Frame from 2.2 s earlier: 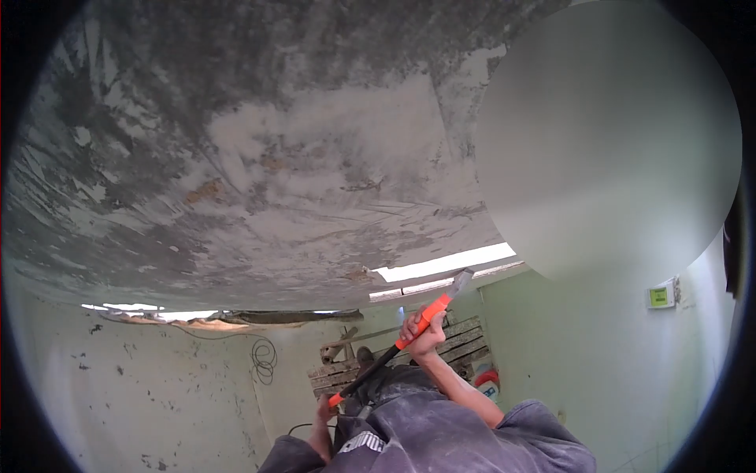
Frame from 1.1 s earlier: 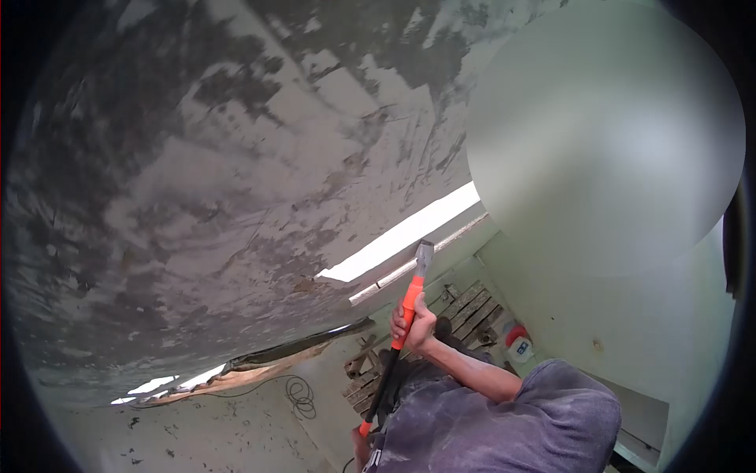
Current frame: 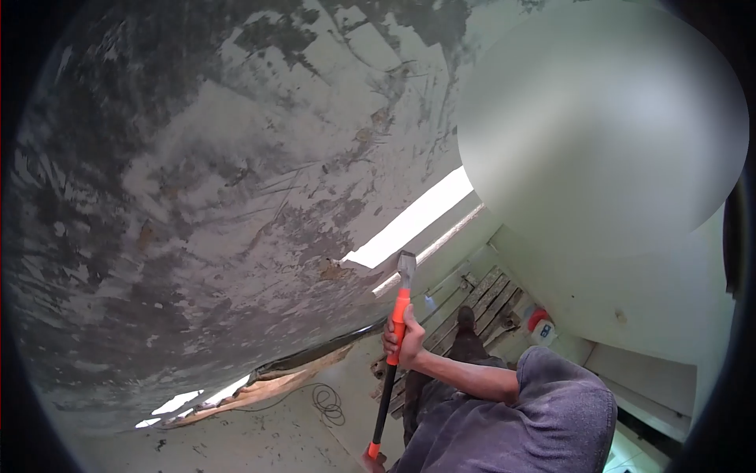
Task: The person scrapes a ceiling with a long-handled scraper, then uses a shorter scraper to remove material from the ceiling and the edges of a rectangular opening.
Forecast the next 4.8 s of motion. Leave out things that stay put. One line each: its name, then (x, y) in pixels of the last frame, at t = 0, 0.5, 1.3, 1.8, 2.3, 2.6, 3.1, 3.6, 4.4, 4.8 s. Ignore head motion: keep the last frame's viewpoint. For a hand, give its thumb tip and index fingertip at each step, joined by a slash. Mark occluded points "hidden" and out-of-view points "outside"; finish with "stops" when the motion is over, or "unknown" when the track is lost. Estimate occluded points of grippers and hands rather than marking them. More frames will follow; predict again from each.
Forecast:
long orange and black scraper: (391, 364) (375, 368) (435, 297) (391, 359) (383, 361) (417, 318) (414, 317) (402, 356) (387, 370) (385, 369)
left hand: (369, 443)/(376, 444) (348, 439)/(356, 441) (354, 404)/(359, 417) (356, 440)/(363, 448) (350, 437)/(357, 444) (355, 417)/(362, 424) (356, 420)/(361, 428) (360, 450)/(373, 454) (357, 449)/(369, 451) (350, 450)/(360, 444)
right hand: (416, 303)/(395, 327) (406, 307)/(382, 330) (481, 238)/(457, 261) (422, 296)/(400, 322) (419, 298)/(396, 322) (459, 259)/(434, 282) (462, 258)/(440, 284) (439, 285)/(415, 311) (415, 305)/(393, 330) (409, 308)/(387, 332)

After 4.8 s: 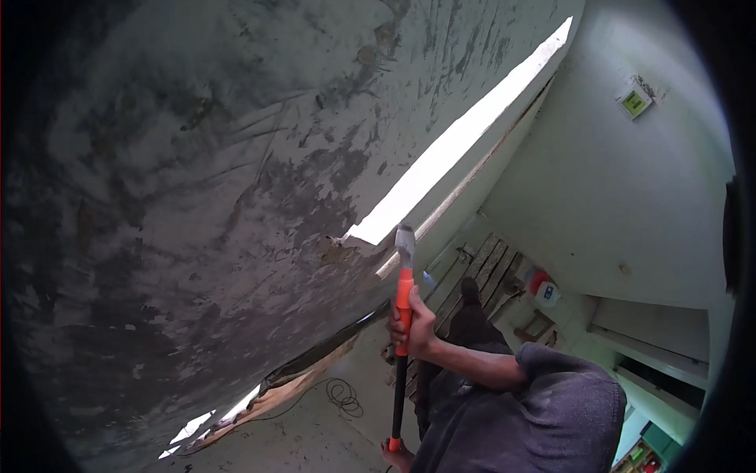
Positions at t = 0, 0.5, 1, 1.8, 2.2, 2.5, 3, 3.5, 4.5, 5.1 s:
long orange and black scraper: (402, 355) (399, 344) (407, 333) (413, 324) (428, 302) (411, 332) (422, 318) (412, 322) (412, 314) (487, 223)
left hand: (378, 444)/(387, 437) (367, 421)/(368, 419) (362, 425)/(375, 436) (358, 426)/(368, 435) (372, 419)/(380, 422) (366, 435)/(381, 440) (374, 410)/(382, 418) (369, 424)/(379, 436) (372, 408)/(373, 405) (417, 379)/(410, 369)
right hand: (421, 285)/(401, 315) (427, 268)/(406, 298) (440, 259)/(416, 289) (443, 241)/(420, 236) (457, 232)/(435, 248) (438, 254)/(419, 271) (459, 229)/(438, 248) (438, 255)/(418, 269) (458, 230)/(435, 249) (510, 159)/(491, 186)

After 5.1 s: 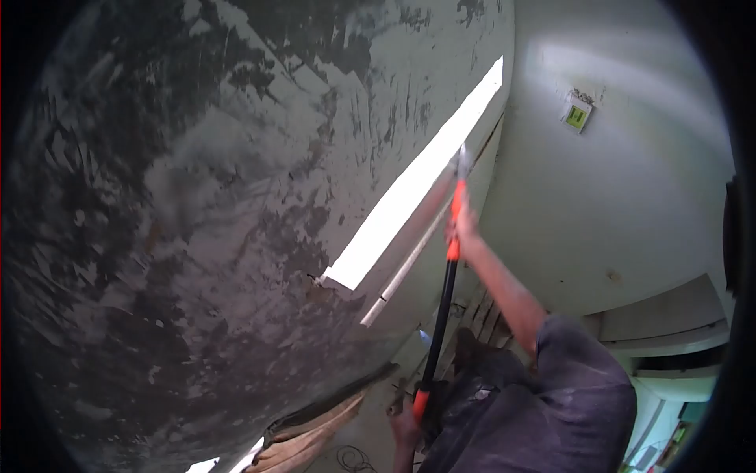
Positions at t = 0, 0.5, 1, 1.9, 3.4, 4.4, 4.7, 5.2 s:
long orange and black scraper: (452, 261) (460, 255) (468, 235) (416, 351) (417, 350) (440, 288) (444, 283) (431, 316)
left hand: (416, 417)/(408, 408) (428, 422)/(422, 412) (433, 397)/(432, 389) (420, 427)/(428, 433) (415, 434)/(416, 440) (424, 388)/(426, 400) (427, 386)/(429, 399) (421, 412)/(425, 420)
right hand: (460, 202)/(448, 228) (465, 200)/(456, 227) (475, 175)/(463, 197) (426, 275)/(411, 295) (429, 263)/(414, 288) (456, 215)/(441, 239) (458, 212)/(445, 236) (449, 235)/(433, 258)

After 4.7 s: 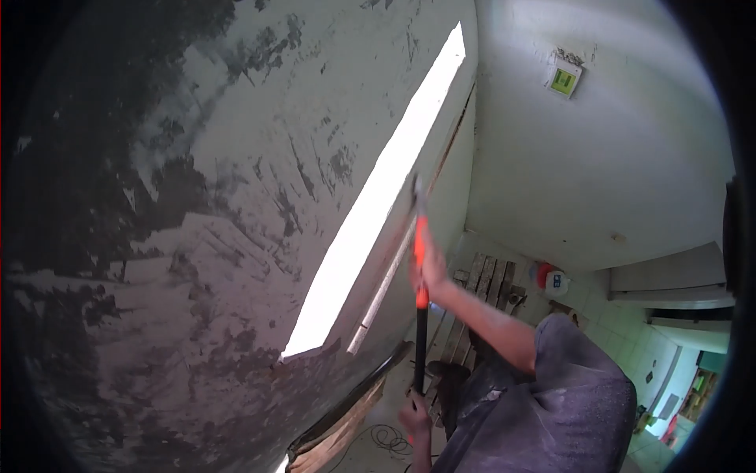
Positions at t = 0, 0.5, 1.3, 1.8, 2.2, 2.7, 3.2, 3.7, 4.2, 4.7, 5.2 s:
long orange and black scraper: (422, 309) (413, 341) (411, 325) (421, 326) (438, 285) (453, 243) (474, 190) (486, 171) (478, 194) (478, 143) (480, 173)
left hand: (420, 403)/(424, 412) (419, 423)/(424, 429) (408, 416)/(411, 424) (422, 407)/(427, 415) (436, 377)/(437, 384) (461, 355)/(455, 366) (482, 318)/(474, 325) (504, 304)/(494, 308) (490, 311)/(484, 304) (478, 278)/(469, 276) (487, 297)/(478, 297)
right hand: (425, 236)/(414, 264) (416, 267)/(404, 291) (421, 254)/(406, 278) (425, 241)/(413, 269) (447, 193)/(436, 224) (460, 153)/(451, 185) (474, 112)/(467, 142) (478, 105)/(472, 136) (475, 109)/(471, 140) (479, 87)/(470, 113) (483, 104)/(471, 131)

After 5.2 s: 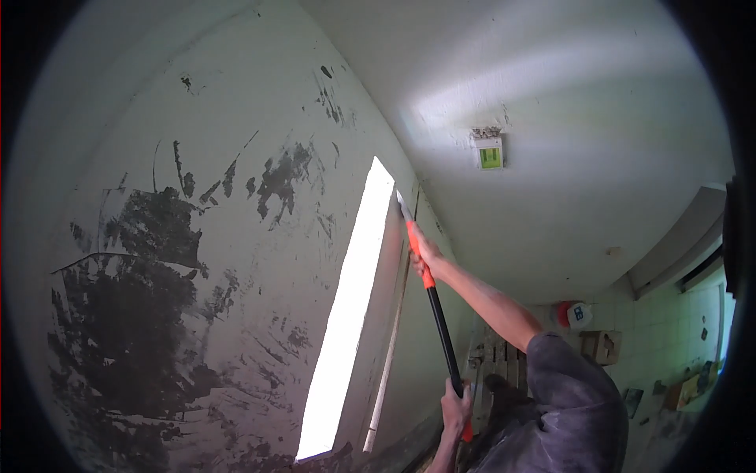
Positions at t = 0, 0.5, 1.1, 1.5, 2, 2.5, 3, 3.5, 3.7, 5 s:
long orange and black scraper: (430, 287) (460, 286) (464, 383) (434, 395) (431, 393) (429, 389) (427, 409) (428, 403) (424, 386) (425, 369)
left hand: (467, 384)/(461, 386) (432, 362)/(438, 356) (403, 337)/(413, 350) (381, 355)/(384, 369) (380, 349)/(376, 365) (370, 357)/(366, 375) (366, 365)/(361, 383) (371, 368)/(364, 381) (365, 354)/(359, 374) (357, 338)/(353, 355)
right hand: (415, 226)/(414, 252) (474, 329)/(469, 337) (518, 417)/(522, 420) (501, 428)/(514, 431) (491, 423)/(503, 428) (489, 418)/(502, 419) (500, 434)/(509, 437) (500, 431)/(509, 433) (501, 427)/(510, 429) (500, 408)/(509, 409)

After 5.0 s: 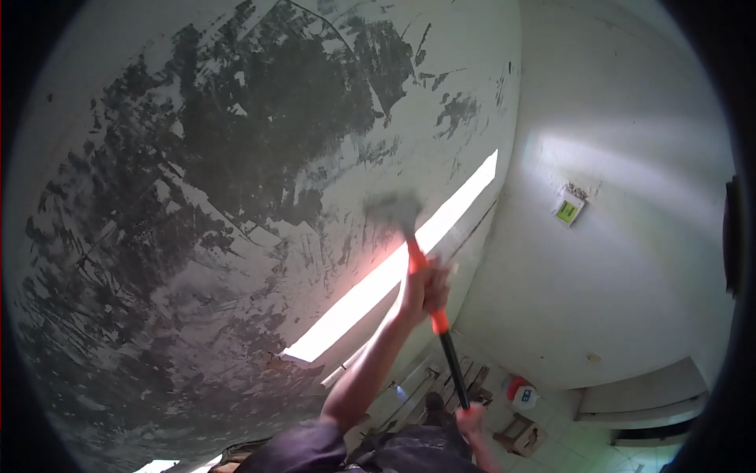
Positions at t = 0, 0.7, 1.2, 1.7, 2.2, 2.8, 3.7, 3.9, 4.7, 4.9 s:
long orange and black scraper: (443, 332) (454, 339) (476, 326) (474, 322) (470, 323) (476, 326) (477, 319) (477, 315) (475, 326) (474, 315)
left hand: (442, 263)/(428, 276) (443, 283)/(429, 291) (450, 281)/(435, 291) (447, 272)/(432, 282) (444, 263)/(431, 277) (445, 278)/(428, 290) (440, 276)/(424, 286) (441, 272)/(427, 284) (434, 278)/(419, 293) (434, 268)/(417, 281)
right hand: (459, 411)/(465, 417) (486, 396)/(491, 400) (512, 388)/(513, 392) (513, 376)/(518, 382) (509, 376)/(516, 382) (520, 382)/(527, 389) (519, 380)/(525, 387) (521, 380)/(526, 387) (524, 391)/(529, 399) (517, 385)/(522, 392)

